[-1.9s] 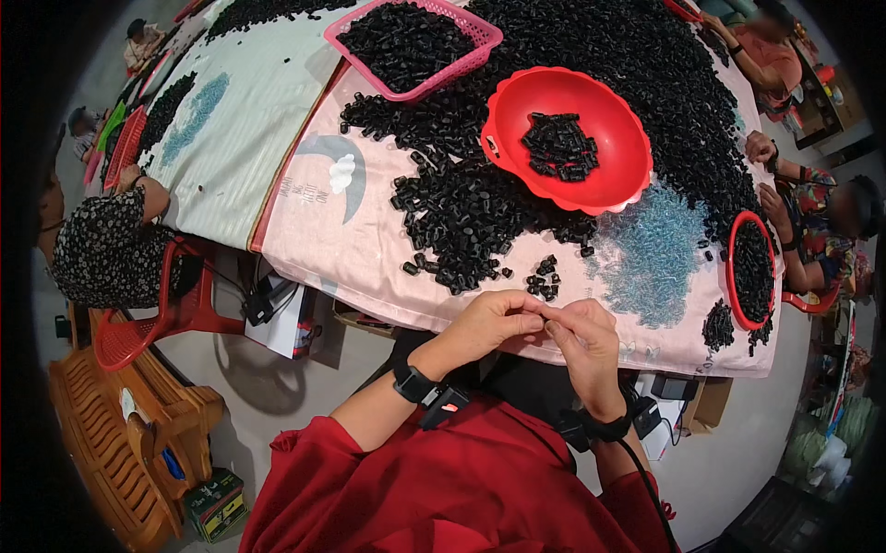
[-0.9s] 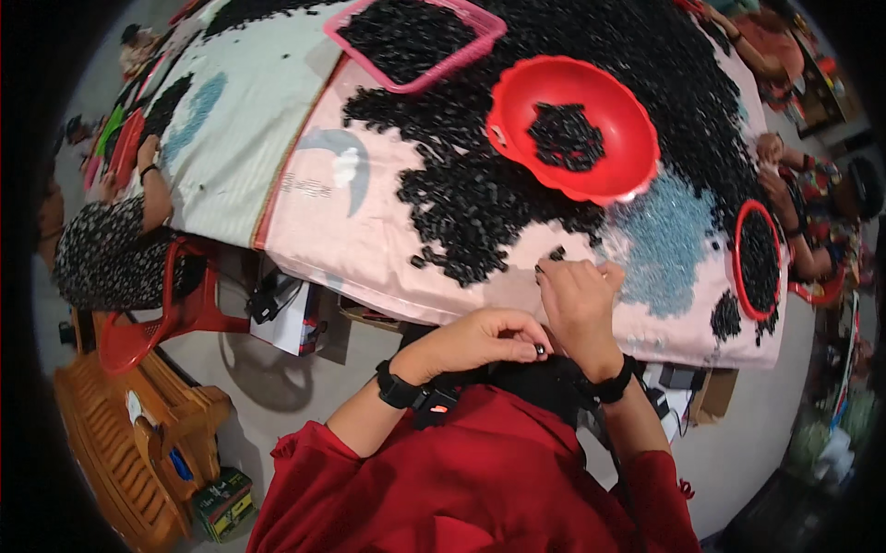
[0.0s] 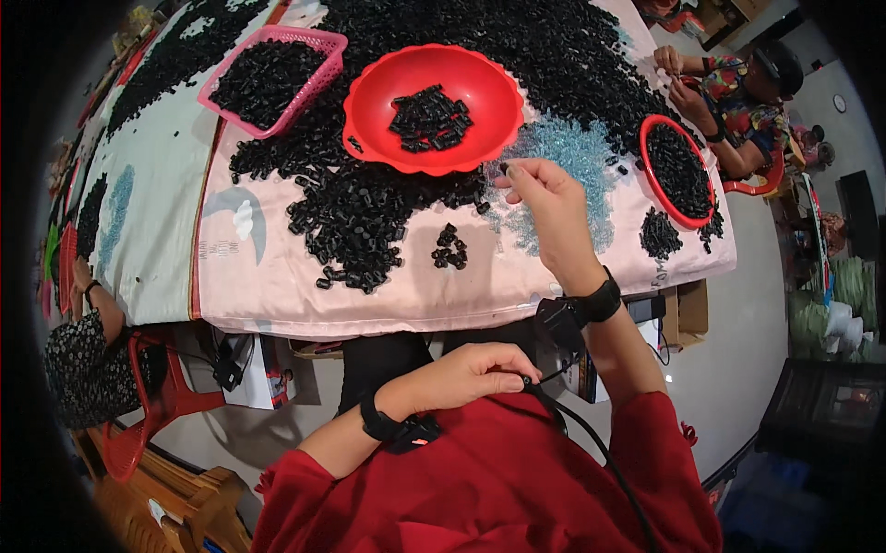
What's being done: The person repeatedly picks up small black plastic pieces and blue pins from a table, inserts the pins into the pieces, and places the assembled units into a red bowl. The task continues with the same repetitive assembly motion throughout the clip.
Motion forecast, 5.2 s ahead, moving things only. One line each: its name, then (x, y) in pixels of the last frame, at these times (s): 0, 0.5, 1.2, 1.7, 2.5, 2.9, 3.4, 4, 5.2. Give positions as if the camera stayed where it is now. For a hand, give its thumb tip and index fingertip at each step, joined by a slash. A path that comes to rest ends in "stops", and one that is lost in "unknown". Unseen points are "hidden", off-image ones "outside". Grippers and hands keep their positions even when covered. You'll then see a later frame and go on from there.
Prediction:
black plastic tube piece: (527, 382) (564, 401) (438, 305) (459, 305) (463, 302) (467, 302) (469, 310) (472, 319) hidden
small black plastic cap: (503, 167) (402, 107) (460, 266) (484, 286) (464, 298) (468, 298) (470, 307) (473, 317) hidden
left hand: (520, 387)/(532, 382) (557, 406)/(567, 401) (436, 311)/(445, 304) (449, 310)/(467, 298) (458, 311)/(467, 298) (463, 312)/(471, 302) (465, 309)/(477, 313) (469, 317)/(475, 335) (411, 243)/(404, 242)
right hand: (510, 168)/(501, 166) (415, 101)/(407, 106) (472, 263)/(452, 256) (491, 293)/(483, 276) (475, 302)/(468, 291) (477, 312)/(470, 291) (476, 327)/(470, 300) (468, 340)/(476, 328) (502, 252)/(506, 249)

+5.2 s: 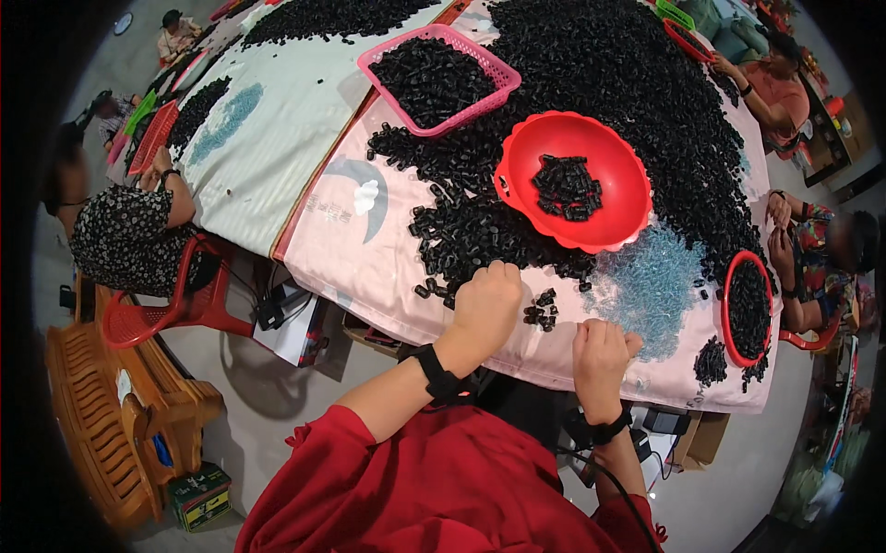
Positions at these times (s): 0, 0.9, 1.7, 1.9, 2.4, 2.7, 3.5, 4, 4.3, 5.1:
black plastic tube piece: hidden (514, 333) (538, 342) stops
small black plastic cap: hidden hidden hidden hidden (548, 324) (548, 324) (553, 338) (547, 341) stops
left hand: (509, 288)/(503, 285) (540, 342)/(540, 340) (535, 343)/(543, 341) (536, 345)/(542, 341) (534, 345)/(541, 345) (535, 348)/(544, 346) (534, 345)/(540, 347) stops
right hand: (582, 328)/(586, 328) (555, 330)/(553, 303) (560, 338)/(558, 331) (554, 341)/(553, 334) (546, 351)/(542, 341) (557, 336)/(560, 325) (559, 347)/(556, 331) (554, 347)/(551, 334) stops

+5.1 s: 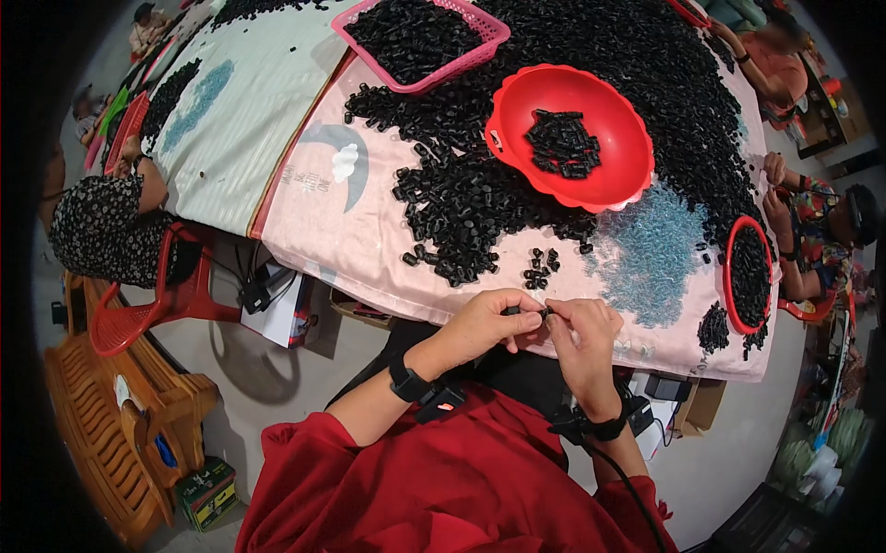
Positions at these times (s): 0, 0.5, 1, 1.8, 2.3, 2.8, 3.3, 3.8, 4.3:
black plastic tube piece: (541, 314) (546, 320) (546, 320) (548, 325) (544, 330) stops
left hand: (537, 316)/(540, 320) (541, 322)/(547, 326) (540, 320)/(546, 324) (541, 322)/(547, 330) (542, 318)/(546, 330) (543, 316)/(546, 330) (542, 318)/(545, 330) (538, 319)/(541, 342) (538, 326)/(543, 342)
right hand: (552, 321)/(550, 305) (561, 321)/(559, 309) (553, 331)/(556, 312) (545, 340)/(555, 317) (535, 342)/(549, 323) (538, 340)/(548, 322) (536, 342)/(551, 324) (538, 348)/(553, 332) (535, 345)/(554, 338)

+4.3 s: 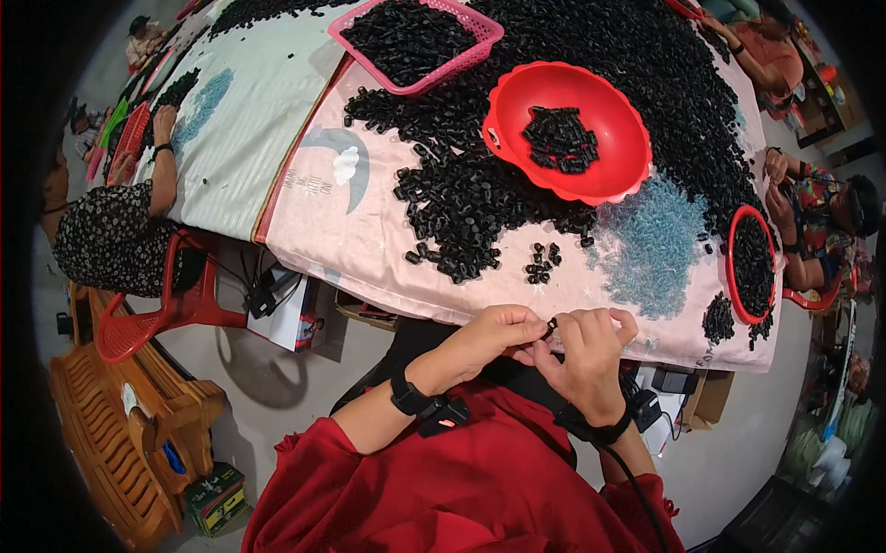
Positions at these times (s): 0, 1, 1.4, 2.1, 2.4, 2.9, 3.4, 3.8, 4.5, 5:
black plastic tube piece: (547, 330) (550, 326) (551, 328) (551, 334) (552, 336) (553, 335) (552, 333) (550, 331) (537, 306) (536, 311)
left hand: (542, 320)/(547, 336) (544, 320)/(549, 333) (546, 327)/(545, 338) (547, 329)/(544, 344) (549, 331)/(546, 348) (550, 332)/(550, 340) (550, 330)/(541, 358) (550, 328)/(547, 345) (532, 300)/(542, 311) (531, 308)/(541, 316)
right hand: (539, 339)/(557, 331) (544, 337)/(559, 312) (557, 334)/(560, 323) (544, 347)/(558, 333) (541, 351)/(555, 340) (546, 348)/(559, 340) (539, 352)/(554, 351) (542, 349)/(553, 324) (569, 283)/(570, 272) (560, 268)/(564, 261)

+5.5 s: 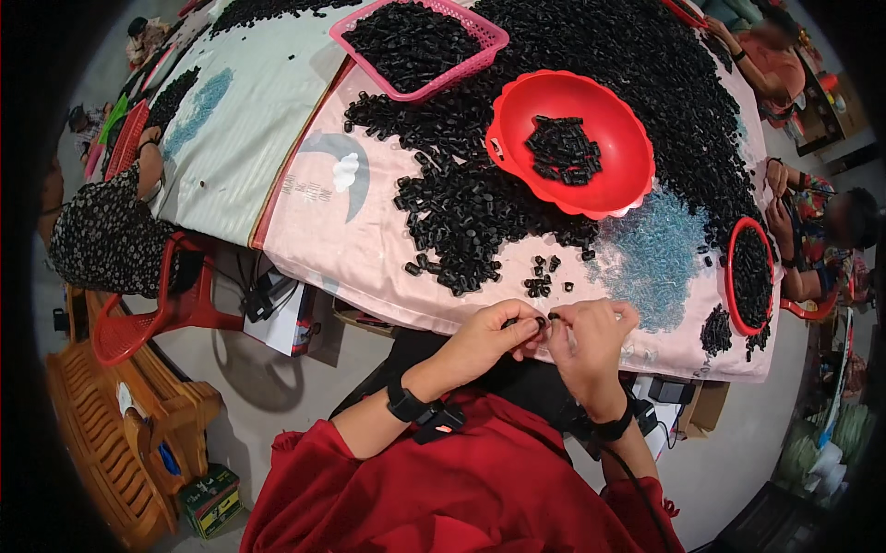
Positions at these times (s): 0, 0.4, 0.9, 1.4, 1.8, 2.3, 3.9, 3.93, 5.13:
black plastic tube piece: (540, 322) (543, 328) (542, 333) (545, 334) (546, 340) (547, 343) hidden hidden (548, 350)
small black plastic cap: (554, 315) (559, 321) (548, 331) (551, 330) (552, 335) (552, 338) hidden hidden (553, 345)
left hand: (535, 321)/(545, 329) (536, 330)/(545, 334) (538, 334)/(543, 338) (542, 338)/(544, 344) (540, 342)/(543, 344) (542, 342)/(544, 348) (543, 338)/(540, 350) (544, 338)/(540, 351) (542, 348)/(539, 359)
right hand: (556, 324)/(558, 313) (561, 325)/(563, 320) (554, 329)/(556, 327) (552, 341)/(553, 328) (554, 347)/(554, 331) (553, 353)/(557, 332) (539, 358)/(549, 334) (539, 359)/(549, 335) (542, 362)/(553, 342)

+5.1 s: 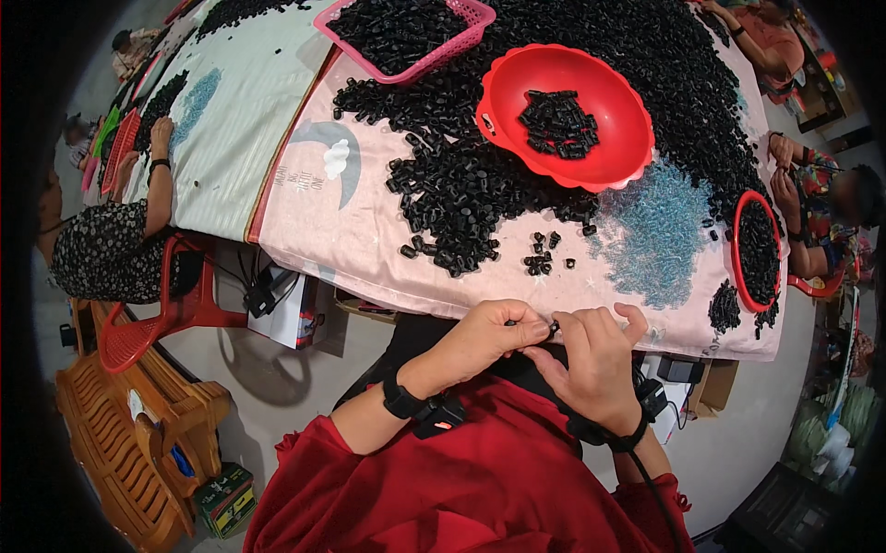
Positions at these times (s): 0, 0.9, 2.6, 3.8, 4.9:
black plastic tube piece: (551, 330) hidden (537, 300) (550, 313) (549, 328)
left hand: (544, 328)/(542, 340) (552, 323)/(551, 332) (529, 295)/(539, 303) (545, 309)/(551, 318) (547, 319)/(544, 335)
right hand: (545, 343)/(555, 321) (546, 340)/(555, 318) (567, 275)/(568, 265) (564, 313)/(564, 296) (539, 341)/(553, 319)

